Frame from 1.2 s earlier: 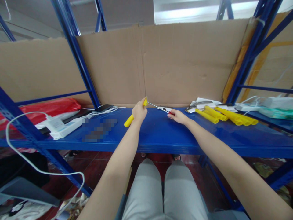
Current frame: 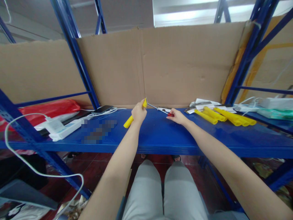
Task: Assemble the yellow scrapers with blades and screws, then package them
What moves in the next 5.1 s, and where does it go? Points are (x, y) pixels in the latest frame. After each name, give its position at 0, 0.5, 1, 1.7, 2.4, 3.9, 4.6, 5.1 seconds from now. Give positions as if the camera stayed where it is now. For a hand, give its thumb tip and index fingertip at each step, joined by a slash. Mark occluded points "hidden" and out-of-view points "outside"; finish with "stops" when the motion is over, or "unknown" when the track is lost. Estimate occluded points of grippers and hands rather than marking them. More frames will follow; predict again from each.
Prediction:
yellow plastic scraper: (136, 113) (136, 113) (136, 113) (135, 113) (136, 116) (139, 118) (141, 118) (150, 120)
red-handled screwdriver: (165, 112) (164, 112) (165, 112) (164, 112) (167, 113) (169, 117) stops
left hand: (142, 107)/(144, 99) (142, 107)/(144, 99) (142, 107)/(144, 99) (142, 107)/(144, 99) (145, 109)/(147, 103) (150, 113)/(150, 112) (153, 114)/(153, 113) (157, 121)/(161, 113)
right hand: (166, 117)/(171, 115) (165, 116)/(170, 116) (166, 117)/(170, 115) (166, 116)/(169, 117) (168, 118)/(171, 117) (173, 120)/(173, 119) stops

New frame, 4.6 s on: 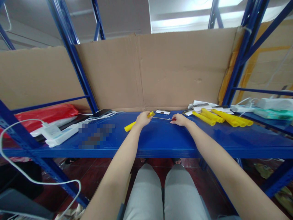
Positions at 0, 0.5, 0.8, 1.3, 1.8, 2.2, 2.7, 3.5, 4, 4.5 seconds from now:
yellow plastic scraper: (140, 121) (149, 123) stops
left hand: (151, 117)/(151, 116) (156, 124)/(160, 116) (156, 124)/(160, 118) (158, 123)/(160, 117) (157, 124)/(160, 114) (154, 123)/(156, 112) (154, 124)/(158, 114) stops
right hand: (171, 122)/(171, 122) (171, 122)/(171, 121) (170, 121)/(170, 120) (170, 121)/(170, 119) (170, 121)/(170, 117) (171, 116)/(168, 116) (169, 118)/(170, 118) (170, 118)/(170, 117) (170, 115)/(170, 117) (170, 115)/(169, 118)

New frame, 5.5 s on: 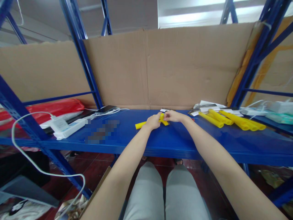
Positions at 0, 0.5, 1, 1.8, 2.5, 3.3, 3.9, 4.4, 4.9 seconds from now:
yellow plastic scraper: (152, 122) (152, 123) (152, 122) (152, 122) (152, 122) (152, 122) (159, 122) (159, 122) (153, 114)
left hand: (160, 122)/(162, 113) (160, 122)/(162, 114) (159, 122)/(162, 114) (160, 122)/(162, 114) (159, 122)/(162, 114) (160, 120)/(161, 112) (162, 123)/(169, 115) (161, 121)/(169, 117) (156, 113)/(162, 106)
right hand: (164, 119)/(165, 120) (164, 118)/(166, 118) (164, 119)/(166, 119) (165, 119)/(166, 120) (164, 120)/(166, 121) (163, 115)/(164, 114) (167, 116)/(167, 115) (168, 114)/(166, 114) (177, 112)/(174, 111)

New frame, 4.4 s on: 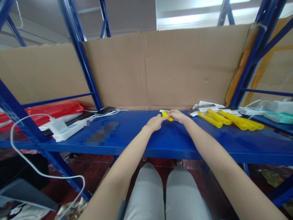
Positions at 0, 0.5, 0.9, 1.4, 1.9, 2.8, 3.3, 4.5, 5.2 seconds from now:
yellow plastic scraper: (158, 122) (152, 115) (153, 119) (150, 121) (151, 121) (158, 120) (158, 123) stops
left hand: (161, 122)/(169, 117) (155, 114)/(161, 107) (155, 118)/(161, 112) (154, 120)/(160, 113) (155, 121)/(161, 113) (162, 115)/(160, 109) (162, 116)/(162, 110) stops
right hand: (167, 115)/(165, 115) (176, 113)/(173, 111) (173, 115)/(169, 114) (174, 116)/(171, 116) (170, 115)/(170, 114) (168, 107)/(169, 109) (164, 108)/(164, 110) (163, 108)/(164, 110) (162, 109)/(166, 108)

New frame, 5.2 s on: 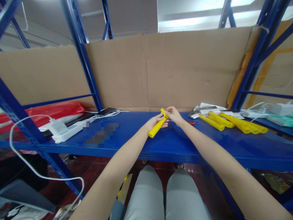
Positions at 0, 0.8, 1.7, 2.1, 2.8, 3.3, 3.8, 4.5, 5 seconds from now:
yellow plastic scraper: (158, 125) (157, 126) (152, 123) stops
red-handled screwdriver: (179, 122) (179, 122) (175, 120) (174, 112) (173, 112) (172, 112) (173, 113) (172, 111) (172, 109)
left hand: (164, 118)/(165, 113) (163, 119)/(163, 113) (152, 116)/(148, 111) (152, 117)/(148, 112) (153, 117)/(149, 112) (153, 117)/(150, 112) (154, 117)/(150, 111) (154, 117)/(148, 111) (153, 115)/(148, 109)
right hand: (163, 110)/(167, 110) (163, 112)/(163, 112) (179, 122)/(179, 121) (178, 114)/(179, 114) (176, 114)/(177, 114) (176, 114)/(176, 114) (176, 115)/(177, 114) (176, 112)/(177, 112) (177, 111)/(176, 111)

